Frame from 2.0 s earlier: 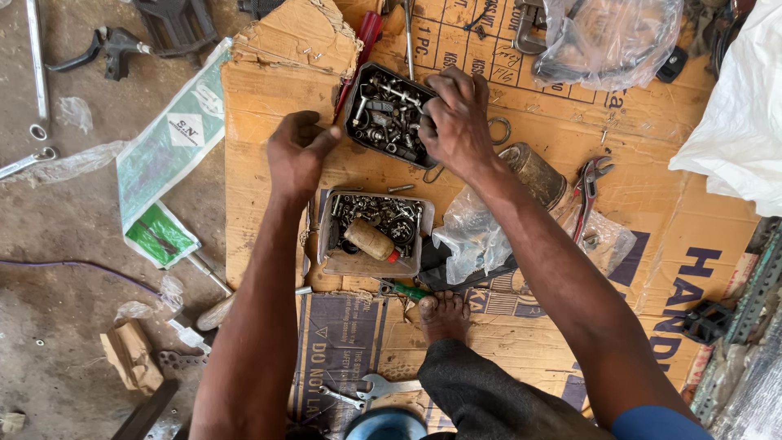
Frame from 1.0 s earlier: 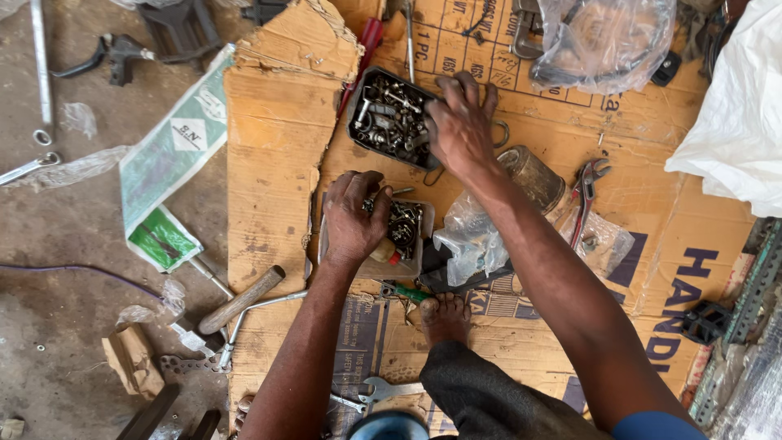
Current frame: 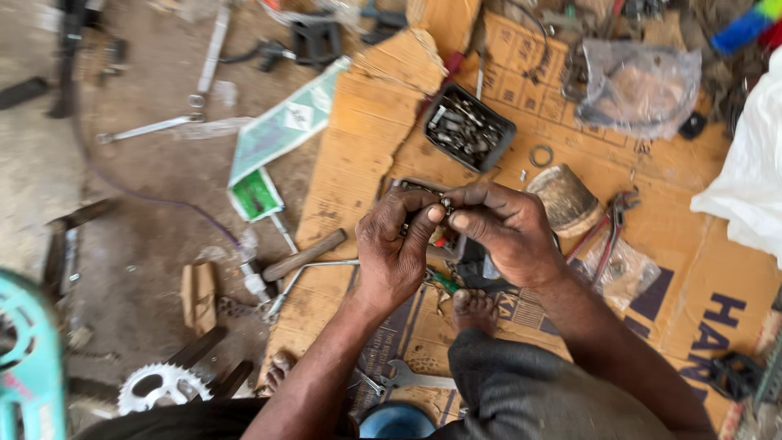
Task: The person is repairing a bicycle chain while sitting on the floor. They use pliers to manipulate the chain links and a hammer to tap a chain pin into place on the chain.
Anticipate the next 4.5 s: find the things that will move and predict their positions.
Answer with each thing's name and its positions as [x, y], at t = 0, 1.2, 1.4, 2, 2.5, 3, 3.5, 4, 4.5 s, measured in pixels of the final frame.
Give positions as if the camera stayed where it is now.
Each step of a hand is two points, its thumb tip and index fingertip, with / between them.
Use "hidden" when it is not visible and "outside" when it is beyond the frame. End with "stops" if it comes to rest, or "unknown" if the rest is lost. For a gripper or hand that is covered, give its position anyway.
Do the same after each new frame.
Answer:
small chain link pieces: [446, 208] hidden hidden outside outside outside outside [34, 435] [50, 411]
left hand: [442, 208]/[435, 208] [149, 375]/[194, 354] [184, 356]/[196, 320] outside outside outside outside [32, 437]/[51, 408] [57, 423]/[51, 413]
right hand: [462, 220]/[447, 204] [341, 250]/[334, 208] [294, 204]/[293, 157] outside outside outside [77, 354]/[86, 335] outside [90, 348]/[80, 331]

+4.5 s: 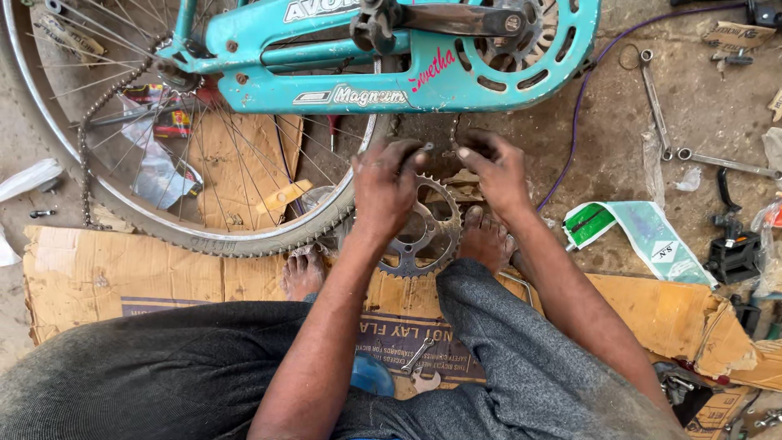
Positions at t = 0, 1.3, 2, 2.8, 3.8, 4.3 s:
bicycle chain: [455, 130] [447, 139] [505, 143] [476, 125] [536, 135] [531, 133]
small chain link pieces: [428, 147] hidden hidden hidden [580, 165] [562, 145]
left hand: [416, 155]/[419, 143] [414, 158]/[416, 146] [539, 197]/[544, 177] [474, 167]/[483, 167] [541, 142]/[535, 135] [536, 140]/[530, 134]
right hand: [460, 152]/[465, 133] [450, 157]/[450, 122] [537, 162]/[532, 154] [555, 180]/[543, 179] [629, 166]/[582, 155] [569, 151]/[567, 139]

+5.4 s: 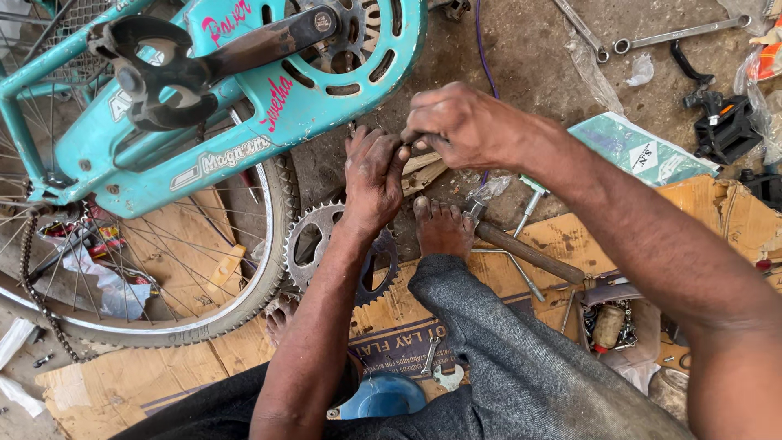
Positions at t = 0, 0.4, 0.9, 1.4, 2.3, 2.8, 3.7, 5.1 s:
small chain link pieces: [408, 143] [408, 145] [411, 144] [428, 147] [418, 158] [420, 145] hidden hidden
left hand: [407, 149]/[403, 142] [409, 148]/[406, 143] [406, 148]/[404, 145] [413, 151]/[415, 137] [413, 154]/[418, 141] [412, 151]/[413, 145] [368, 177]/[372, 147] [333, 139]/[327, 134]
right hand: [423, 135]/[419, 137] [423, 130]/[413, 138] [426, 145]/[423, 148] [430, 153]/[424, 137] [442, 148]/[425, 149] [439, 139]/[433, 147] [395, 202]/[401, 189] [610, 383]/[610, 377]

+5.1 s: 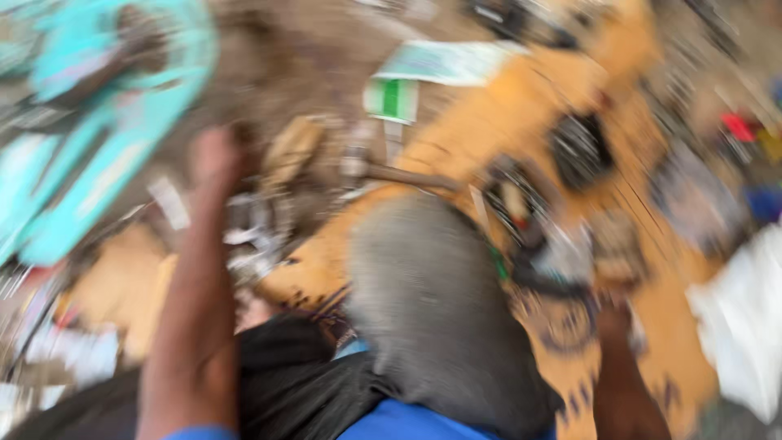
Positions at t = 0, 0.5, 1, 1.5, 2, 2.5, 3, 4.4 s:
red-handled pliers: hidden hidden [507, 159] [312, 125] [324, 129] [318, 117] [318, 134] [303, 149]
small chain link pieces: hidden [253, 82] [238, 95] [249, 101] [257, 109] [259, 106] [261, 110] hidden
left hand: [236, 147]/[232, 147] [258, 98]/[242, 90] [243, 114]/[236, 104] [248, 112]/[244, 103] [254, 116]/[253, 106] [253, 115]/[255, 104] [256, 118]/[255, 103] [256, 115]/[251, 111]
right hand: [567, 260]/[566, 256] [541, 218]/[547, 215] [454, 188]/[457, 179] [321, 158]/[322, 143] [338, 158]/[336, 124] [326, 146]/[328, 125] [327, 167]/[330, 137] [302, 183]/[308, 163]

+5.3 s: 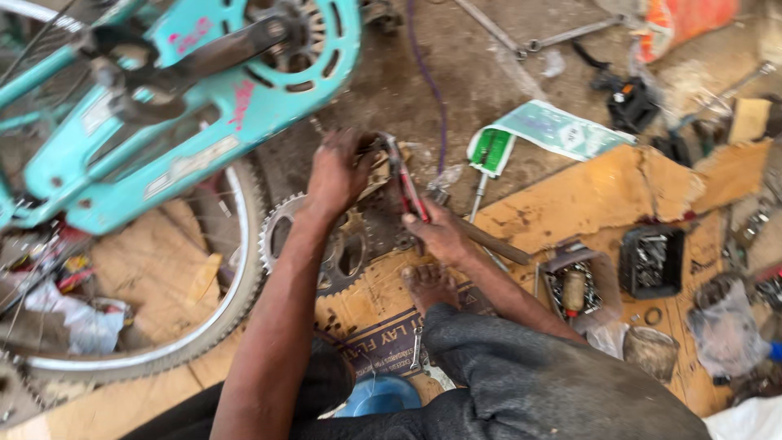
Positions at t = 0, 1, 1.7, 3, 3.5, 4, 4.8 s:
red-handled pliers: [403, 181] [403, 178] [402, 180] [389, 169] [420, 188] [425, 152] [425, 152]
bicycle chain: [318, 125] [317, 124] [314, 121] [320, 123] [317, 123] [376, 157] [370, 160]
loose silver sprocket: [328, 248] [328, 248] [328, 248] [328, 248] [328, 248] [329, 247] [364, 211]
left hand: [369, 154]/[369, 139] [368, 158]/[361, 153] [360, 149]/[366, 134] [361, 148]/[358, 142] [356, 147]/[362, 137] [360, 159]/[373, 144] [369, 167]/[372, 147]
right hand: [404, 220]/[407, 198] [404, 217]/[417, 179] [405, 206]/[410, 208] [379, 205]/[388, 194] [428, 207]/[433, 180] [357, 223]/[362, 206] [371, 178]/[389, 154]

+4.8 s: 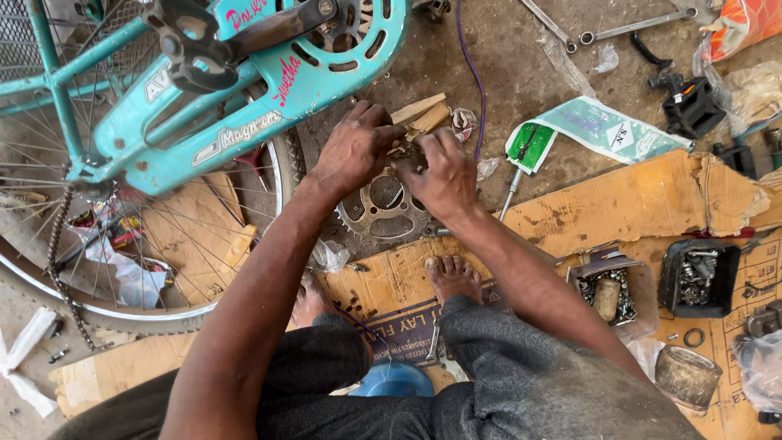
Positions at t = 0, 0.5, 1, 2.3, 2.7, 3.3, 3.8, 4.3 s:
bicycle chain: [398, 147] [376, 121] [373, 114] [369, 125] [360, 118] [359, 109] [356, 108] [346, 131]
loose silver sprocket: [386, 196] [384, 194] [388, 192] [384, 201] [378, 196] [376, 191] [372, 189] [370, 179]
left hand: [396, 153]/[402, 134] [393, 139]/[371, 133] [397, 126]/[372, 122] [374, 141]/[344, 133] [381, 130]/[368, 127] [377, 116]/[367, 117] [372, 119]/[355, 110] [352, 165]/[358, 155]
right hand: [398, 165]/[418, 143] [425, 161]/[420, 146] [429, 156]/[427, 148] [410, 161]/[418, 150] [418, 150]/[425, 150] [404, 156]/[411, 163] [364, 177]/[372, 176] [373, 168]/[381, 159]

